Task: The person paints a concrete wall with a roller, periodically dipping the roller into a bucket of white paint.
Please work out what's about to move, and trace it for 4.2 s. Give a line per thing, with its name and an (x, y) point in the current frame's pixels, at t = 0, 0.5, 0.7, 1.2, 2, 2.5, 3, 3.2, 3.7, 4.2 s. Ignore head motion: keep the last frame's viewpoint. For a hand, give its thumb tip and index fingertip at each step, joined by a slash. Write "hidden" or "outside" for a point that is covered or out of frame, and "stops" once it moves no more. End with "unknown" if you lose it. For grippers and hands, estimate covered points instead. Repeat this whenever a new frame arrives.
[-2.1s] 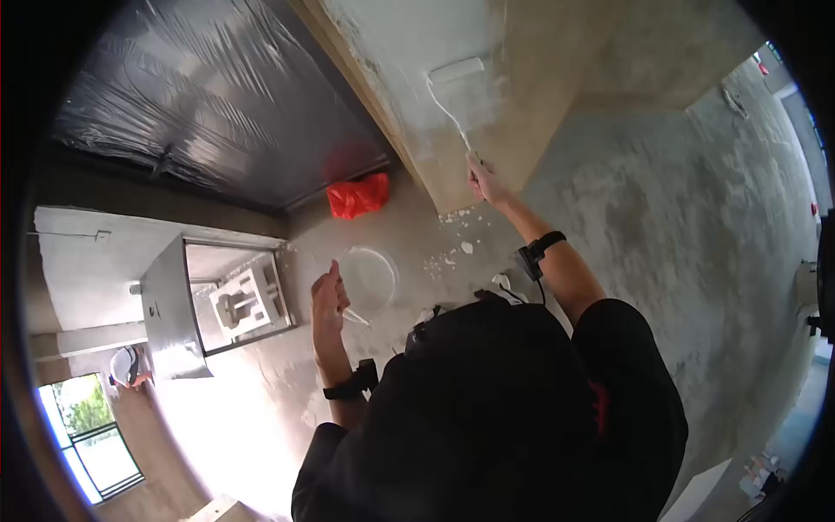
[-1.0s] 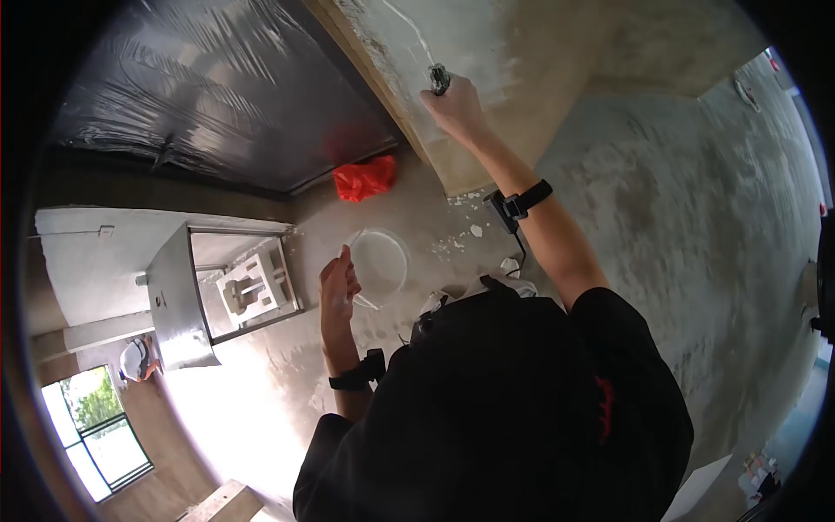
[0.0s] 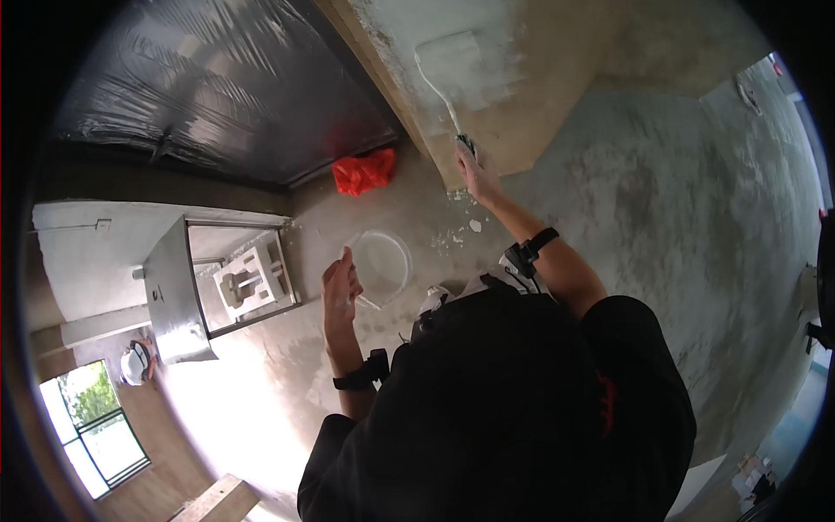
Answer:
small white paint roller: (438, 93) (412, 33) (421, 51) (443, 108) (416, 53) (439, 119) (401, 24) (388, 7) (431, 114) (429, 101)
white paint bucket: (378, 265) (365, 272) (366, 273) (364, 268) (362, 271) (364, 272) (360, 274) (358, 278) (346, 285) (330, 285)
left hand: (345, 249)/(350, 269) (338, 255)/(339, 278) (338, 254)/(340, 276) (336, 254)/(339, 274) (333, 254)/(334, 276) (336, 252)/(338, 273) (329, 259)/(332, 279) (330, 261)/(334, 281) (323, 266)/(326, 286) (312, 265)/(315, 284)
right hand: (459, 146)/(460, 161) (442, 99)/(438, 114) (450, 113)/(446, 128) (466, 154)/(465, 167) (439, 111)/(438, 132) (459, 160)/(462, 181) (427, 82)/(426, 105) (419, 67)/(420, 91) (450, 150)/(452, 168) (450, 146)/(452, 167)

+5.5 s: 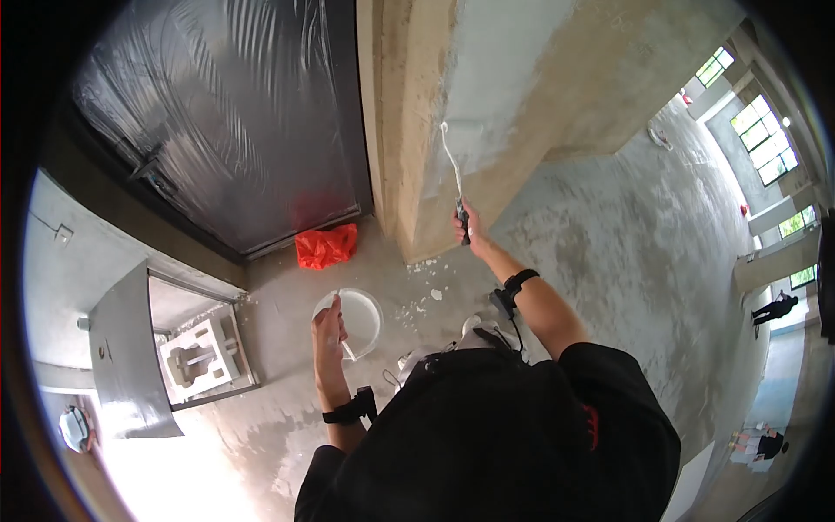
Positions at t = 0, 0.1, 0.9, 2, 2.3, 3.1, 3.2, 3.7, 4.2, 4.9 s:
small white paint roller: (453, 161) (457, 154) (498, 122) (546, 101) (577, 31) (514, 161) (510, 175) (480, 173) (474, 110) (476, 180)
white paint bucket: (348, 322) (348, 323) (356, 328) (369, 323) (380, 313) (392, 316) stops
left hand: (336, 297)/(336, 317) (335, 298)/(336, 317) (337, 304)/(337, 321) (342, 309)/(340, 326) (352, 296)/(352, 317) (360, 298)/(363, 319) (361, 297)/(363, 318) (358, 302)/(361, 321) (361, 302)/(363, 324) (366, 299)/(366, 319)
right hand: (465, 196)/(457, 215) (469, 191)/(460, 211) (507, 157)/(497, 178) (557, 137)/(549, 157) (587, 74)/(579, 96) (530, 189)/(526, 207) (527, 201)/(523, 218) (499, 202)/(496, 219) (493, 152)/(487, 171) (493, 213)/(491, 231)

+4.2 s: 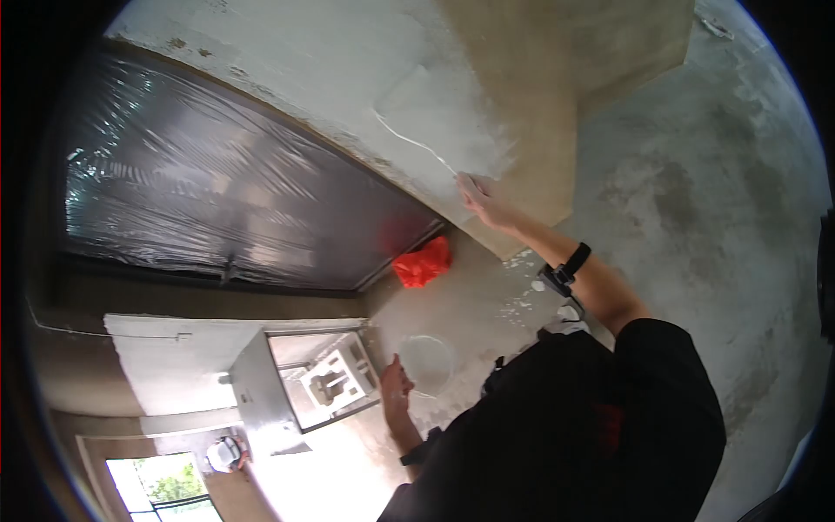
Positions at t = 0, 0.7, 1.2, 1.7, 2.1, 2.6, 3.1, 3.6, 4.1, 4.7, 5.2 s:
small white paint roller: (417, 144) (487, 191) (411, 95) (462, 159) (504, 197) (437, 82) (443, 88) (489, 159) (423, 26) (410, 24) (478, 140)
right hand: (459, 180)/(467, 200) (517, 222)/(524, 240) (459, 135)/(471, 163) (500, 194)/(506, 209) (528, 223)/(533, 238) (479, 125)/(487, 152) (485, 127)/(495, 152) (517, 191)/(522, 211) (474, 69)/(487, 100) (454, 64)/(470, 97) (512, 173)/(519, 196)

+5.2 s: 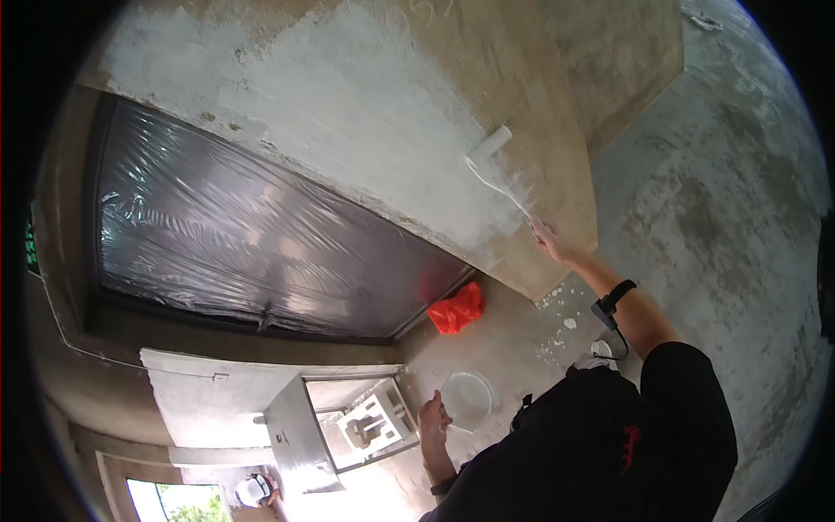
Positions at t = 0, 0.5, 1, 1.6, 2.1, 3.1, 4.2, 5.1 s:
small white paint roller: (500, 189) (525, 230) (412, 126) (213, 91) (310, 135) (433, 208) (251, 153) (483, 256)
white paint bucket: (466, 398) (460, 406) (451, 401) (443, 402) (442, 403) (444, 411) (427, 417) hidden
left hand: (436, 391)/(439, 406) (432, 398)/(435, 411) (426, 402)/(432, 414) (421, 402)/(427, 415) (422, 401)/(427, 413) (425, 400)/(430, 412) (418, 407)/(422, 419) (429, 398)/(432, 395)
right hand: (534, 219)/(542, 240) (551, 255)/(559, 268) (459, 164)/(474, 187) (267, 107)/(305, 126) (362, 166)/(391, 190) (472, 241)/(481, 255) (297, 182)/(327, 206) (505, 285)/(509, 303)

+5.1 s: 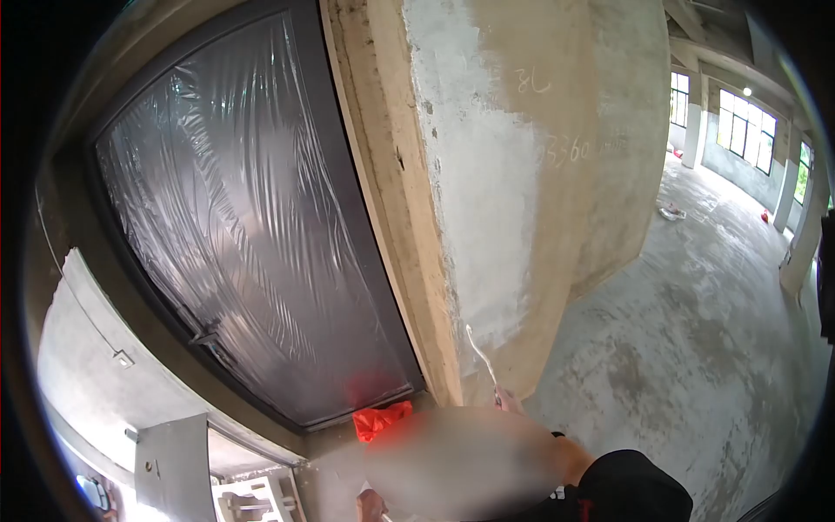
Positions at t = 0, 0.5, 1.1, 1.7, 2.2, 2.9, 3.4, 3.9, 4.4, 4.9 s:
small white paint roller: (484, 358) (481, 215) (455, 26) (474, 161) (481, 333) (501, 234) (476, 52) (473, 61) (496, 242) (495, 346)
left hand: (382, 486)/(383, 485) (378, 485)/(381, 497) (371, 479)/(374, 488) (378, 478)/(381, 487) (380, 482)/(383, 489) (378, 487)/(384, 493) (378, 492)/(382, 497) (375, 483)/(380, 490) (382, 480)/(385, 495) (398, 477)/(397, 492)
right hand: (497, 385)/(496, 402) (504, 257)/(499, 285) (478, 61)/(475, 93) (497, 204)/(493, 238) (496, 358)/(497, 382) (521, 270)/(517, 291) (501, 93)/(497, 126) (499, 102)/(495, 137) (518, 279)/(516, 307) (512, 368)/(518, 386)

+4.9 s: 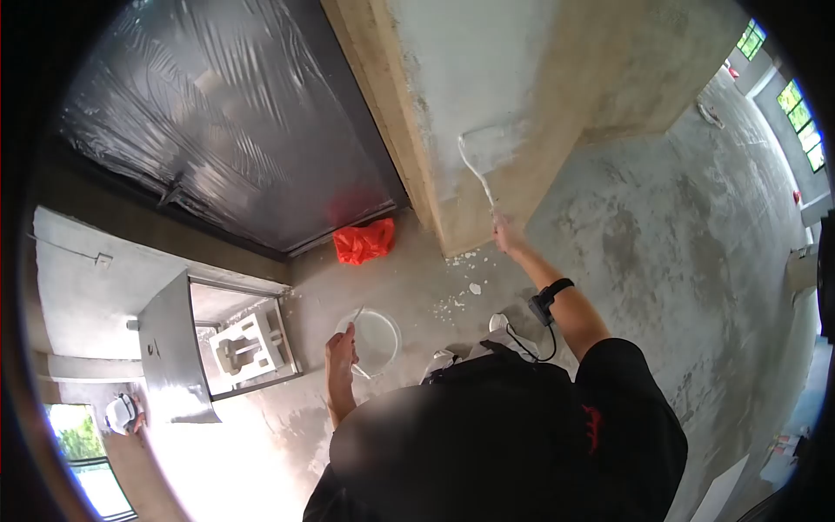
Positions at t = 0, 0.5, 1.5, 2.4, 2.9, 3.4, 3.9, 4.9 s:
small white paint roller: (479, 176) (475, 203) (414, 158) (451, 213) (467, 229) (444, 317) (455, 306) (462, 303)
white paint bucket: (368, 341) (387, 332) (387, 333) (386, 333) (381, 328) (411, 308) (432, 297) (436, 305)
left hand: (351, 324)/(349, 342) (362, 318)/(363, 337) (363, 320)/(364, 339) (360, 323)/(359, 342) (362, 317)/(365, 338) (385, 292)/(390, 313) (416, 275)/(421, 300) (427, 292)/(428, 313)
right hand: (494, 207)/(498, 229) (491, 230)/(493, 248) (440, 190)/(439, 208) (466, 240)/(468, 258) (508, 246)/(521, 262) (505, 304)/(510, 297) (494, 300)/(499, 289) (490, 295)/(491, 284)

